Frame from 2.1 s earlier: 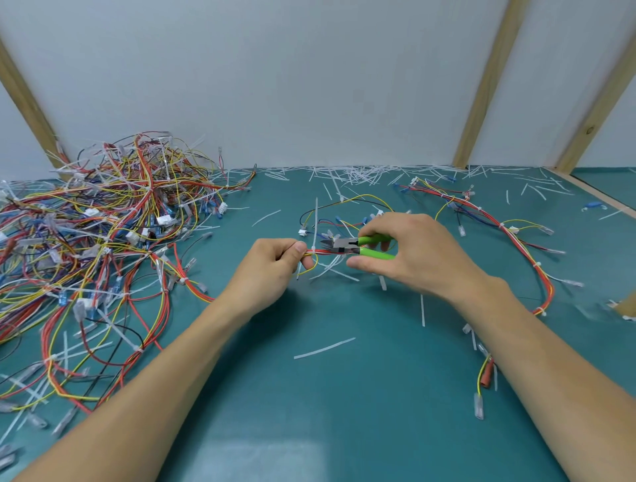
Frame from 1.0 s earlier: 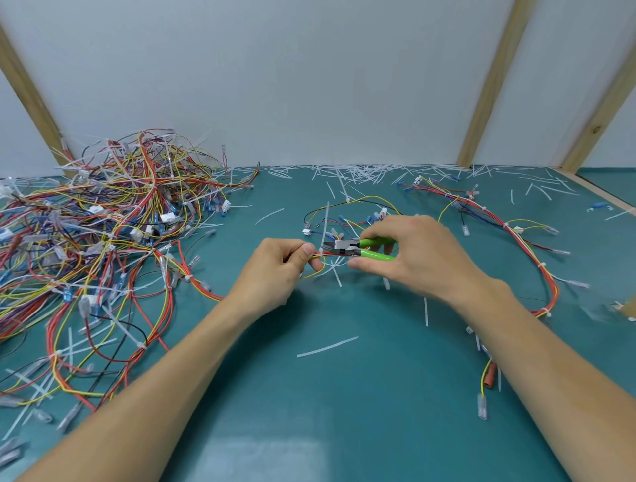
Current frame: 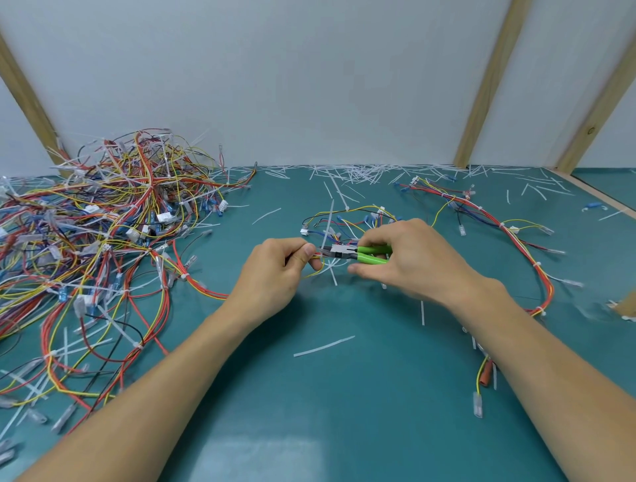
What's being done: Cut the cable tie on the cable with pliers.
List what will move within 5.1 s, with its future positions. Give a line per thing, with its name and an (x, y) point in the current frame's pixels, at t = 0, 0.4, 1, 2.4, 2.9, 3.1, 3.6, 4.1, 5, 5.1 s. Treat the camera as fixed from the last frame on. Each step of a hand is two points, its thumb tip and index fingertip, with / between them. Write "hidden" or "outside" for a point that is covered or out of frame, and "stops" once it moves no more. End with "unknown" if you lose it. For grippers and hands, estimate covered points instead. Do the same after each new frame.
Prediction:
green-handled cutting pliers: (357, 252) (357, 253) (357, 254) (355, 234) (364, 227) (355, 236) (353, 234) (374, 211) (352, 249) (351, 249)
multicolored wire harness with cable ties: (318, 254) (318, 254) (318, 255) (328, 242) (325, 236) (319, 248) (322, 255) (323, 246) (315, 247) (315, 248)
left hand: (310, 242)/(315, 269) (311, 242)/(315, 269) (310, 243)/(315, 269) (319, 231)/(322, 252) (310, 228)/(310, 251) (306, 242)/(318, 241) (332, 254)/(338, 256) (318, 241)/(316, 252) (309, 243)/(307, 249) (309, 243)/(306, 248)
right hand: (347, 266)/(366, 262) (350, 267)/(367, 263) (350, 267)/(368, 265) (353, 258)/(360, 240) (342, 243)/(360, 237) (333, 251)/(349, 250) (332, 244)/(344, 253) (354, 216)/(367, 223) (338, 264)/(348, 243) (336, 265)/(346, 245)

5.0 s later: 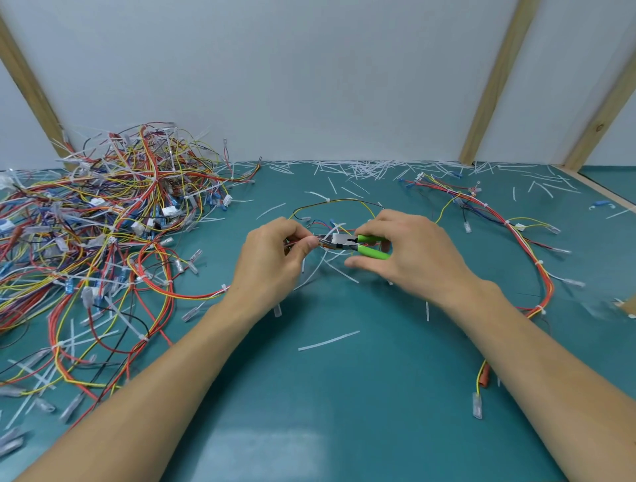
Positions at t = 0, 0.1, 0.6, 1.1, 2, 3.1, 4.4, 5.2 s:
green-handled cutting pliers: (357, 244) (356, 245) (348, 248) (348, 247) (347, 247) (346, 248) (345, 244) (411, 164)
right hand: (343, 260)/(353, 239) (341, 260)/(351, 241) (348, 239)/(357, 260) (345, 239)/(357, 259) (345, 239)/(359, 260) (346, 241)/(365, 260) (344, 237)/(365, 258) (417, 163)/(404, 205)

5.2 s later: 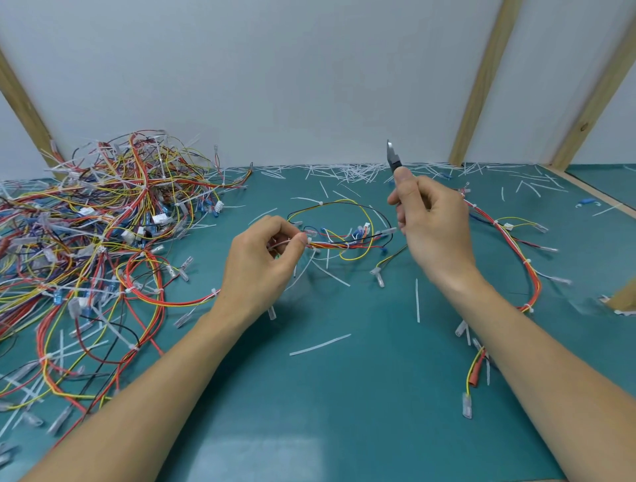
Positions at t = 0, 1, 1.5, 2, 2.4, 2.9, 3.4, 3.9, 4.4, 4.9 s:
green-handled cutting pliers: (396, 167) (375, 219) (361, 222) (354, 228) (354, 228) (356, 226) (369, 222) (360, 238) (355, 240) (355, 243)
multicolored wire harness with cable ties: (316, 244) (300, 214) (313, 223) (317, 239) stops
left hand: (302, 235)/(300, 246) (268, 203)/(283, 219) (291, 214)/(301, 232) (336, 247)/(331, 239) (337, 245)/(313, 232) (330, 244)/(325, 250) (307, 227)/(315, 252) (304, 228)/(312, 257) (308, 229)/(312, 252) (306, 230)/(311, 249)
right hand: (402, 166)/(392, 208) (358, 219)/(356, 219) (337, 231)/(350, 227) (331, 241)/(338, 237) (330, 238)/(340, 243) (331, 233)/(339, 241) (348, 229)/(373, 225) (342, 248)/(367, 239) (339, 251)/(363, 239) (342, 252)/(371, 249)

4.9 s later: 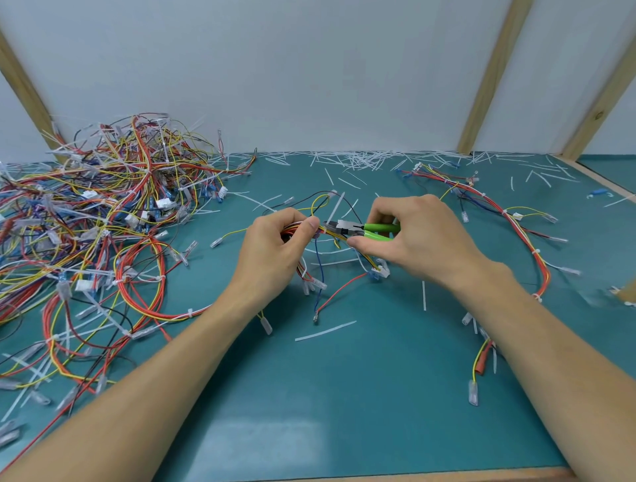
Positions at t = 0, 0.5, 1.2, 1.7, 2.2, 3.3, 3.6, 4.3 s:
green-handled cutting pliers: (363, 230) (363, 230) (364, 231) (365, 230) (364, 189) (319, 254) (344, 223) (366, 206)
multicolored wire harness with cable ties: (321, 228) (320, 228) (321, 228) (320, 228) (321, 226) (315, 230) (318, 234) (332, 219)
left hand: (313, 216)/(318, 235) (312, 216)/(318, 235) (313, 216)/(317, 236) (314, 217)/(318, 236) (310, 214)/(317, 233) (310, 213)/(318, 219) (312, 217)/(316, 212) (327, 219)/(333, 231)
right hand: (349, 239)/(378, 236) (345, 225)/(377, 239) (345, 225)/(377, 241) (344, 224)/(377, 242) (367, 184)/(383, 217) (306, 268)/(312, 248) (327, 230)/(340, 236) (342, 213)/(350, 226)

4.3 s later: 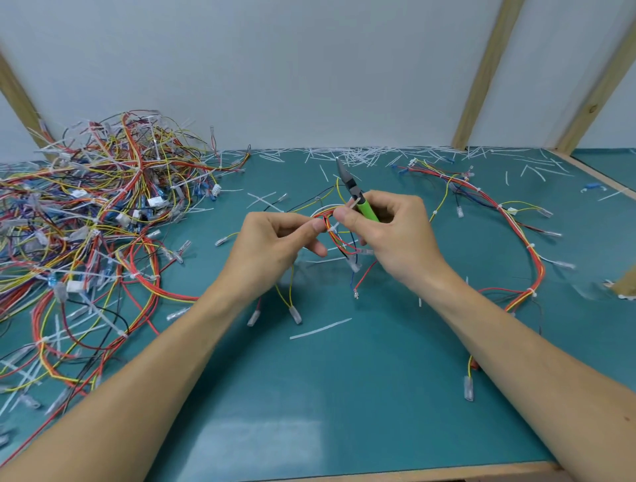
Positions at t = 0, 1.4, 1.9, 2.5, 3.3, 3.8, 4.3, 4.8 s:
green-handled cutting pliers: (361, 202) (339, 221) (339, 218) (337, 221) (338, 222) (339, 222) (342, 224) (343, 228)
multicolored wire harness with cable ties: (326, 216) (293, 211) (292, 210) (296, 210) (297, 211) (302, 211) stops
left hand: (321, 215)/(327, 228) (284, 204)/(292, 212) (284, 204)/(293, 214) (291, 206)/(299, 215) (292, 207)/(302, 217) (296, 210)/(309, 219) (303, 213)/(308, 217) (303, 210)/(308, 215)
right hand: (336, 209)/(345, 222) (323, 231)/(357, 225) (327, 218)/(346, 225) (324, 222)/(350, 225) (324, 224)/(349, 223) (326, 223)/(350, 226) (328, 223)/(350, 230) (328, 223)/(350, 234)

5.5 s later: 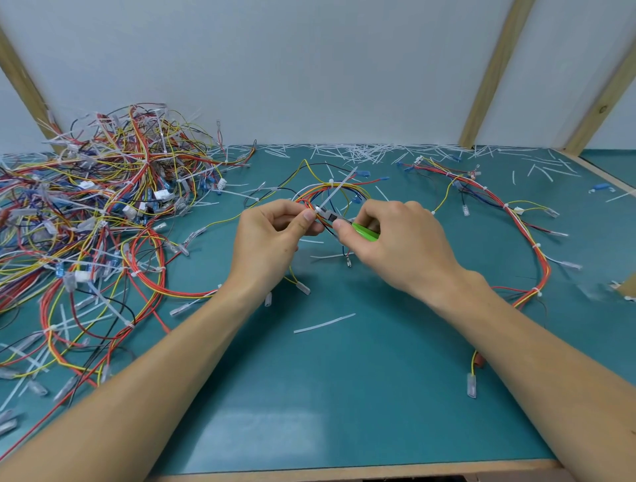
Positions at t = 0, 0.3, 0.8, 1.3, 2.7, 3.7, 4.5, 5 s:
green-handled cutting pliers: (350, 225) (350, 225) (351, 225) (349, 224) (381, 200) (386, 196) (422, 177) (374, 197)
multicolored wire harness with cable ties: (312, 207) (313, 207) (313, 207) (311, 205) (318, 197) (320, 228) (316, 237) (323, 252)
left hand: (312, 209)/(316, 213) (312, 209)/(317, 214) (313, 210)/(317, 216) (311, 208)/(315, 214) (322, 218)/(325, 216) (218, 167)/(232, 183) (280, 185)/(288, 199) (332, 226)/(335, 241)
right hand: (334, 220)/(361, 236) (336, 220)/(363, 237) (336, 219)/(364, 239) (333, 218)/(362, 237) (355, 196)/(360, 217) (375, 209)/(366, 213) (415, 178)/(404, 175) (349, 210)/(343, 200)

